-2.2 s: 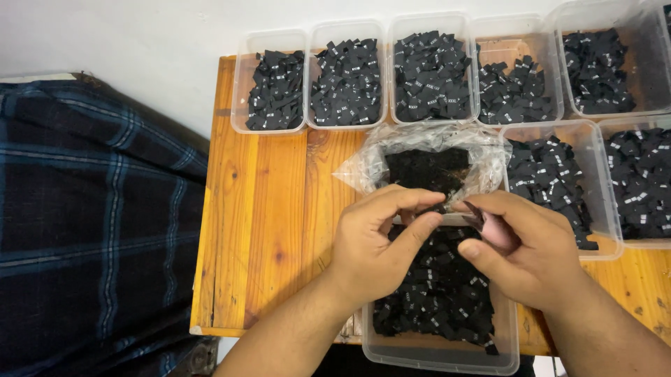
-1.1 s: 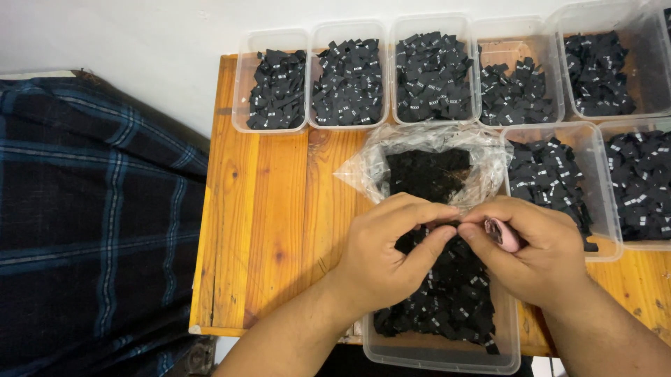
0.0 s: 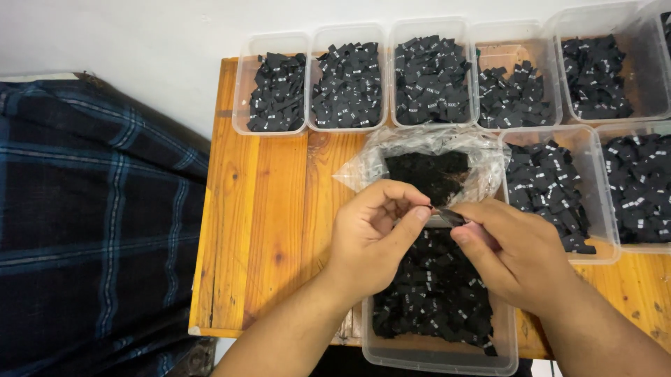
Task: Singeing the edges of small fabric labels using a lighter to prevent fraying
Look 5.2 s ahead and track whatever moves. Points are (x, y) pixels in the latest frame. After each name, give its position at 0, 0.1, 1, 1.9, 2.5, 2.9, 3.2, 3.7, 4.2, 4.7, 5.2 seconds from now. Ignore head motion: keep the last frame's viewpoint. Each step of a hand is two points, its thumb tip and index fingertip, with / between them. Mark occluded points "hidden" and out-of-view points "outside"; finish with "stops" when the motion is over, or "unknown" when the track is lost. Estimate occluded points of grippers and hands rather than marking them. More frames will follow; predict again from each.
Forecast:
small black fabric label: (432, 209) (433, 210) (431, 209) (440, 218) stops
left hand: (425, 209)/(427, 202) (427, 210)/(429, 203) (430, 214)/(425, 201) (435, 224)/(428, 191) (434, 222)/(425, 189) (435, 224)/(426, 191) stops

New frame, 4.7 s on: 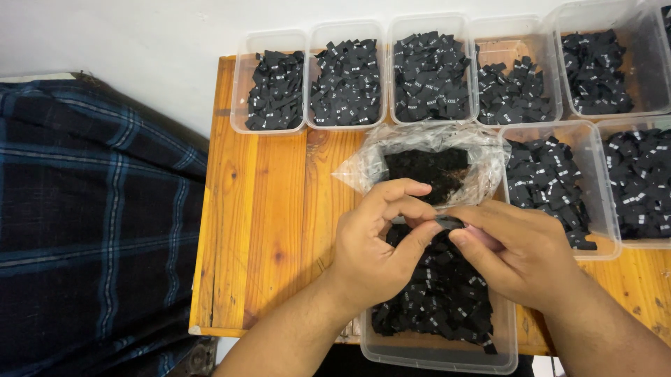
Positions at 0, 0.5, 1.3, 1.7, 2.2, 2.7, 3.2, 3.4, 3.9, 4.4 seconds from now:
pink-handled thread snips: (471, 230) (474, 227) (471, 229) (481, 217) (480, 215) (482, 215) (485, 219) (486, 220) (494, 221) (492, 225)
small black fabric label: (441, 220) (442, 217) (441, 218) (437, 212) (434, 206) (440, 212) (446, 220) stops
left hand: (438, 224)/(428, 190) (438, 223)/(425, 188) (438, 223)/(430, 190) (433, 217)/(419, 181) (431, 215)/(416, 175) (437, 222)/(422, 181) (444, 229)/(435, 191) (445, 230)/(438, 192) stops
right hand: (458, 231)/(446, 215) (460, 230)/(447, 210) (456, 232)/(445, 213) (471, 220)/(464, 197) (471, 219)/(461, 195) (471, 221)/(461, 196) (473, 228)/(458, 199) (474, 227)/(458, 187) (467, 221)/(462, 205) (462, 222)/(462, 218)

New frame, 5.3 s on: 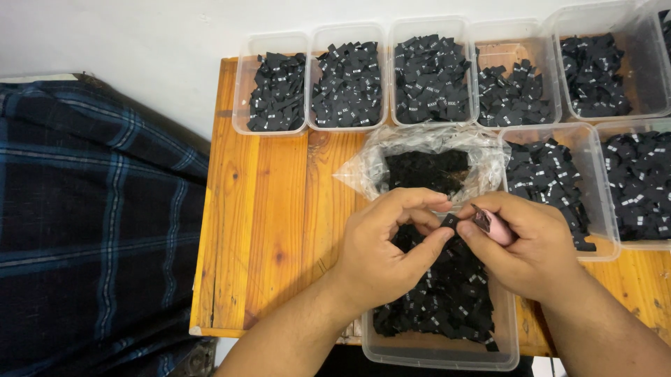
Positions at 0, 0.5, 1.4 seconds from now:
left hand: (449, 231)/(444, 200) (449, 234)/(448, 206) (452, 238)/(456, 212)

